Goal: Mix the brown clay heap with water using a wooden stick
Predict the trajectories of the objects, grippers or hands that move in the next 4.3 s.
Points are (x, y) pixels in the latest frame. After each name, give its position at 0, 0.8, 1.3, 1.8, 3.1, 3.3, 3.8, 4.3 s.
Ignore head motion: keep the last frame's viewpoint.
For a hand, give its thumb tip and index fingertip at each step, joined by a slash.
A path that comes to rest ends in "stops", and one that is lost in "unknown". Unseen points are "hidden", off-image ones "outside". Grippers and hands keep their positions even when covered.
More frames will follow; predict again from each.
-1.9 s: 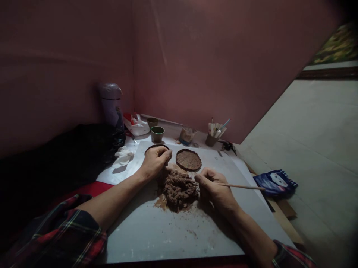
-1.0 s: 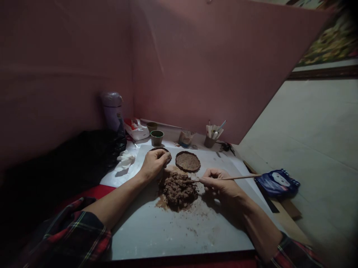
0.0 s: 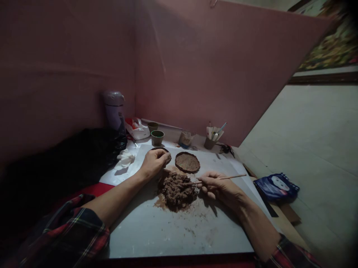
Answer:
long wooden stick: (214, 180) (217, 179) (221, 180) (228, 173) (213, 174) (212, 175) (216, 173) (220, 170)
right hand: (200, 178)/(202, 181) (205, 176)/(206, 181) (210, 184)/(212, 181) (222, 172)/(224, 173) (205, 171)/(207, 181) (207, 171)/(208, 177) (213, 169)/(213, 171) (216, 169)/(215, 170)

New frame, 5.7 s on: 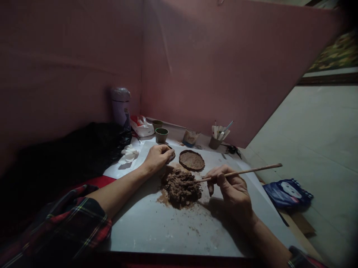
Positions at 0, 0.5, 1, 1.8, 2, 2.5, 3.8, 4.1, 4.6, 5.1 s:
long wooden stick: (230, 174) (237, 186) (229, 184) (234, 175) (232, 176) (233, 175) (229, 169) (226, 170) (229, 171) (234, 179)
right hand: (220, 173)/(216, 180) (208, 188)/(207, 190) (203, 181)/(200, 182) (214, 174)/(211, 180) (212, 176)/(208, 181) (215, 172)/(210, 175) (219, 165)/(219, 171) (215, 167)/(216, 173) (213, 173)/(214, 178) (206, 178)/(204, 178)

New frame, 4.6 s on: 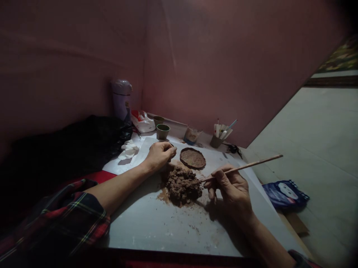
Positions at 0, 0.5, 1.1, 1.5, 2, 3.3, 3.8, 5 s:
long wooden stick: (233, 170) (237, 179) (233, 168) (228, 170) (223, 170) (238, 179) (230, 178) (233, 177)
left hand: (176, 149)/(174, 156) (177, 149)/(174, 156) (177, 148)/(174, 156) (177, 149)/(174, 156) (176, 149)/(174, 156) (165, 131)/(167, 142) (166, 132)/(167, 143) (168, 134)/(168, 145)
right hand: (216, 172)/(216, 177) (208, 177)/(206, 177) (223, 164)/(220, 168) (209, 168)/(208, 169) (207, 167)/(208, 171) (223, 163)/(222, 180) (209, 167)/(215, 186) (220, 165)/(222, 183)

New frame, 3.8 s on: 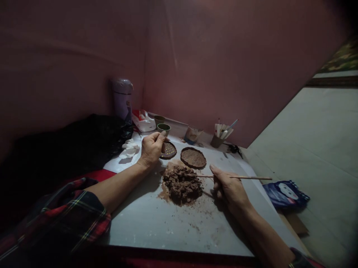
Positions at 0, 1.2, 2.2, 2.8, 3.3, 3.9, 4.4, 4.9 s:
long wooden stick: (230, 177) (234, 177) (236, 180) (236, 180) (238, 180) (234, 180) (234, 180) (226, 176)
right hand: (210, 167)/(216, 186) (221, 165)/(223, 182) (215, 167)/(218, 188) (217, 169)/(219, 183) (223, 168)/(224, 181) (217, 169)/(219, 188) (219, 167)/(220, 185) (212, 166)/(214, 182)

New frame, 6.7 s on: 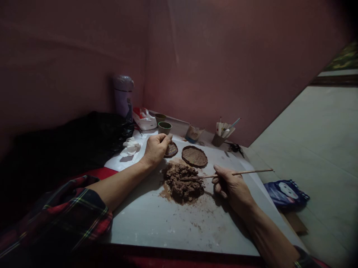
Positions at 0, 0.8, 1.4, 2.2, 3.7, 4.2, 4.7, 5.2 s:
long wooden stick: (227, 174) (218, 171) (246, 158) stops
clay-stained plastic water cup: (193, 134) (193, 134) (193, 134) (193, 134) (198, 162) (194, 156) (190, 156) (189, 156)
left hand: (173, 134)/(172, 145) (184, 156)/(181, 160) (179, 150)/(174, 154) (177, 146)/(175, 153) (178, 142)/(174, 153) stops
right hand: (213, 164)/(213, 180) (210, 165)/(209, 180) (206, 130)/(207, 137) (196, 130)/(199, 130) (210, 153)/(208, 155) (207, 150)/(201, 148) (204, 151)/(198, 148) (203, 151)/(195, 143)

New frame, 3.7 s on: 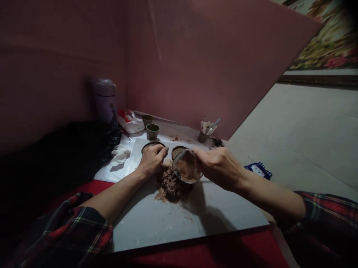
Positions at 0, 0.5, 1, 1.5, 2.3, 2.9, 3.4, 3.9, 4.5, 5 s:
clay-stained plastic water cup: (188, 166) (184, 161) (181, 161) (179, 162) (179, 162) (179, 163) (183, 154) (182, 159) stops
right hand: (197, 157)/(196, 158) (195, 154)/(190, 152) (193, 155)/(187, 152) (191, 156)/(184, 148) (190, 159)/(183, 149) (190, 158)/(184, 150) (196, 146)/(192, 144) (193, 154)/(187, 148) (191, 159)/(185, 149) (192, 160)/(187, 149)

